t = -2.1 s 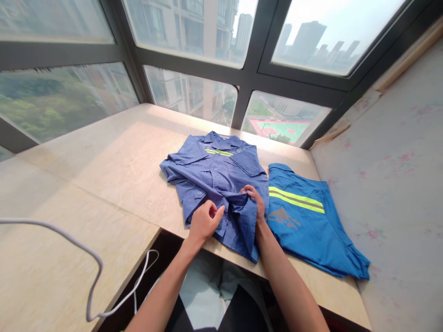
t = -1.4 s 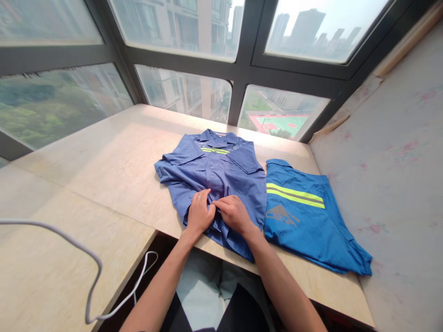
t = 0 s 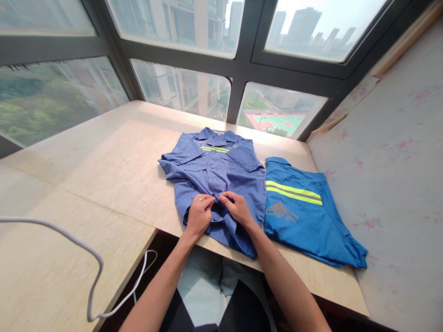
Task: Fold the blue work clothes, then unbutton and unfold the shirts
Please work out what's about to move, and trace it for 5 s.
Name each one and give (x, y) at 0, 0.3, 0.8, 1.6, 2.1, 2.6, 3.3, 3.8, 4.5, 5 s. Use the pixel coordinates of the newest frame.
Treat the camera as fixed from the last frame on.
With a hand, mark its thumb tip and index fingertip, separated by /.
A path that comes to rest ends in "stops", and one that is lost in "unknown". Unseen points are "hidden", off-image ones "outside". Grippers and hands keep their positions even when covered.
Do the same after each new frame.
left hand: (212, 201)/(218, 200) (211, 201)/(217, 202) (206, 198)/(203, 201) (206, 206)/(214, 194) (220, 205)/(216, 191) (216, 203)/(217, 199) (218, 204)/(219, 197) (214, 203)/(218, 202) (213, 201)/(216, 201) (206, 199)/(208, 199)
right hand: (221, 197)/(218, 201) (220, 198)/(218, 200) (247, 185)/(245, 191) (214, 201)/(215, 198) (222, 198)/(219, 200) (220, 199)/(217, 201) (223, 198)/(220, 201) (219, 199)/(218, 201) (218, 199)/(219, 204) (225, 198)/(225, 202)

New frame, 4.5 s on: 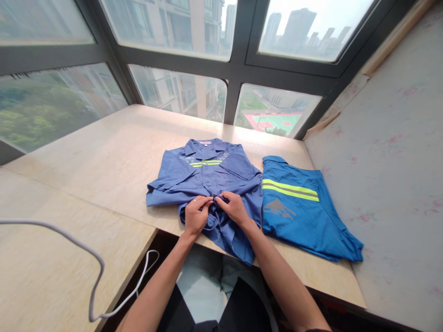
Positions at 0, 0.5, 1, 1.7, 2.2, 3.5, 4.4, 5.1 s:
left hand: (211, 200)/(214, 200) (204, 198)/(206, 198) (208, 199)/(206, 206) (213, 197)/(209, 185) (208, 195)/(213, 193) (210, 196)/(208, 199) (202, 198)/(207, 188) (212, 187)/(209, 177)
right hand: (216, 198)/(217, 203) (223, 197)/(223, 201) (235, 193)/(238, 196) (219, 204)/(220, 195) (224, 192)/(223, 192) (232, 189)/(230, 188) (212, 188)/(211, 185) (221, 182)/(216, 182)

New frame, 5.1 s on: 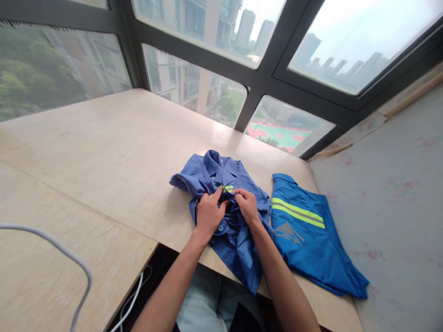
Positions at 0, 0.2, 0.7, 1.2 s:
left hand: (224, 200)/(221, 188) (221, 197)/(225, 193) stops

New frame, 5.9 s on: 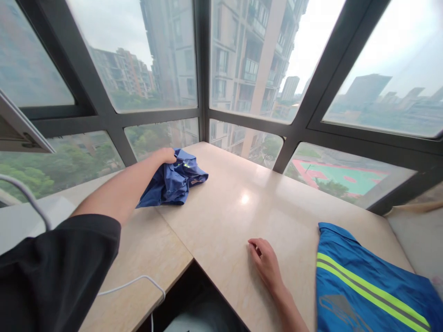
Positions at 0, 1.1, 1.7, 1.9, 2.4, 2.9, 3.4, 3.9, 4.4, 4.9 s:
purplish-blue work shirt with reflective stripes: (173, 179) hidden (189, 197) stops
bright blue work shirt with reflective stripes and logo: (370, 286) (370, 286) (370, 286) (370, 286) (370, 286) (370, 286) (370, 286) (378, 315) (401, 330) (364, 293)
right hand: (251, 244)/(248, 245) (251, 247)/(247, 247) outside outside outside outside outside outside (421, 317)/outside (313, 293)/(305, 274)

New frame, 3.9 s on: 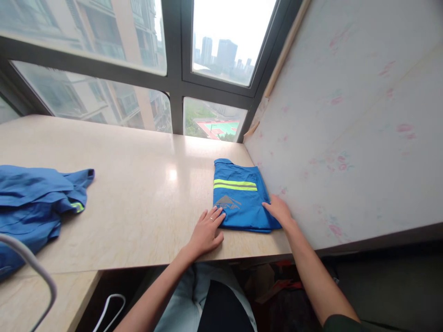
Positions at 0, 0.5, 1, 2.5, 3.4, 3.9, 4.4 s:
bright blue work shirt with reflective stripes and logo: (240, 196) (237, 196) (212, 189) (223, 138) (206, 194) (200, 183) (194, 201)
left hand: (219, 233)/(226, 215) (226, 235)/(227, 214) (164, 208)/(173, 204) (188, 212)/(187, 208) (201, 236)/(196, 244) (152, 216)/(147, 217) unknown
right hand: (263, 203)/(267, 200) (252, 184)/(256, 190) (209, 210)/(203, 202) (229, 130)/(228, 136) (223, 198)/(210, 186) (224, 199)/(219, 203) (210, 241)/(207, 241)

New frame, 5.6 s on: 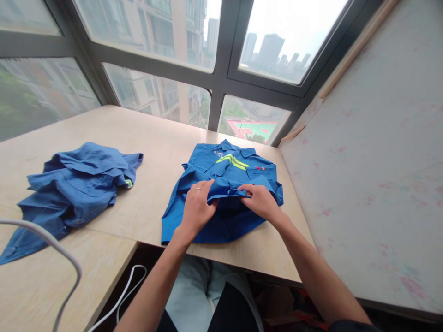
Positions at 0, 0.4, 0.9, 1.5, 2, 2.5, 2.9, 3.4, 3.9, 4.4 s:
bright blue work shirt with reflective stripes and logo: (224, 188) (223, 190) (223, 196) (221, 197) (222, 197) (221, 197) (223, 200) stops
left hand: (216, 197)/(216, 181) (225, 227)/(222, 231) (225, 233)/(219, 242) (221, 232)/(225, 236) (227, 221)/(227, 223) (222, 222)/(222, 229) (190, 221)/(185, 229) (224, 220)/(224, 206) (220, 219)/(223, 207) (226, 220)/(225, 214)
right hand: (242, 196)/(236, 193) (239, 218)/(233, 205) (232, 231)/(226, 219) (235, 224)/(232, 229) (236, 219)/(234, 220) (237, 225)/(232, 229) (279, 221)/(275, 219) (270, 221)/(274, 217) (224, 227)/(221, 216) (238, 222)/(230, 217)

